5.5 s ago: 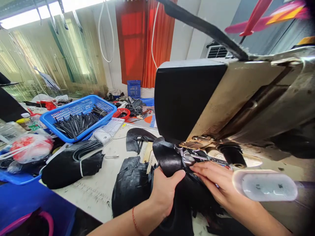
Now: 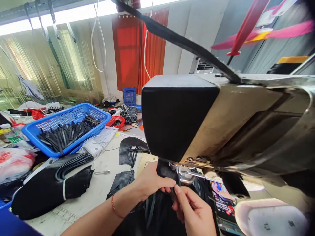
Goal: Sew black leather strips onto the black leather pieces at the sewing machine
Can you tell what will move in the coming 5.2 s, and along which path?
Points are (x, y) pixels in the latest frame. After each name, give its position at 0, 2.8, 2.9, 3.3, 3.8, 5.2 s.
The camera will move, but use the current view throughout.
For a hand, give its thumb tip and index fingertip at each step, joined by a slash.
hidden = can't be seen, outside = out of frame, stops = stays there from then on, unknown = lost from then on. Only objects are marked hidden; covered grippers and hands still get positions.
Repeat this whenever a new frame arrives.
black leather shoe piece: (166, 173) (130, 149) stops
black leather shoe piece: hidden (166, 216) (167, 215) (166, 208) (169, 207) (175, 211)
thin black leather strip: hidden (180, 204) (181, 203) (178, 196) (180, 189) (184, 197)
left hand: (174, 184)/(173, 178) (173, 175)/(173, 176) (173, 174)/(173, 176) (172, 171)/(173, 175) (174, 158)/(176, 162) (177, 191)/(171, 181)

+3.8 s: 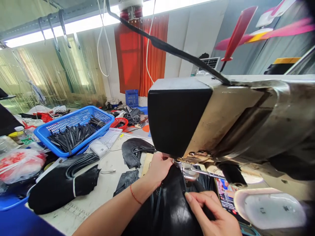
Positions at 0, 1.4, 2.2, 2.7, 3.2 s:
black leather shoe piece: (175, 203) (180, 206) (180, 221) (181, 222) (182, 216)
thin black leather strip: (185, 186) (189, 192) (203, 188) (203, 187) (198, 187)
left hand: (178, 156)/(180, 160) (181, 187)/(176, 178) (184, 192)/(182, 182) (185, 191)/(182, 184) (185, 193)/(184, 185)
right hand: (188, 198)/(188, 200) (221, 213)/(219, 207) (189, 189)/(189, 184) (187, 187)/(187, 183) (186, 193)/(188, 204)

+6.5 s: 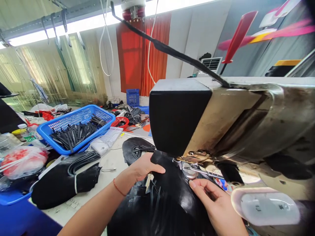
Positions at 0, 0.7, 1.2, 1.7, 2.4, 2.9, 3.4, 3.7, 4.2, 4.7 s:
black leather shoe piece: (180, 190) (181, 191) (184, 188) (183, 190) (179, 191) (180, 191) (181, 193) (179, 191) (184, 194) (183, 194)
thin black leather strip: (186, 178) (188, 190) (199, 191) (195, 189) (188, 186) (188, 187) (188, 188) (188, 187) (193, 194) (191, 188)
left hand: (166, 174)/(168, 165) (186, 188)/(177, 186) (172, 185)/(165, 185) (175, 183)/(172, 178) (185, 185)/(181, 176) (186, 184)/(181, 176) (187, 184)/(181, 175) (186, 184)/(178, 175) (186, 185)/(180, 177) (185, 180)/(181, 174)
right hand: (190, 182)/(189, 188) (187, 188)/(187, 193) (245, 228)/(238, 228) (236, 224)/(232, 231) (203, 198)/(189, 187) (204, 201)/(187, 187) (202, 200)/(187, 187) (200, 201)/(185, 188) (198, 195)/(200, 212) (194, 197)/(195, 208)

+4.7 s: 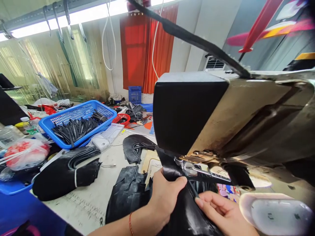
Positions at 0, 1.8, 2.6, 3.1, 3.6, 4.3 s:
black leather shoe piece: (183, 193) (173, 169) stops
thin black leather strip: (192, 188) (186, 180) (186, 180) (186, 182) (187, 191) (184, 178)
thin black leather strip: hidden hidden hidden hidden (206, 201) (199, 192)
left hand: (186, 179)/(182, 173) (184, 166)/(183, 157) (184, 167)/(184, 156) (183, 166)/(182, 159) (184, 183)/(179, 164) (181, 178)/(180, 172)

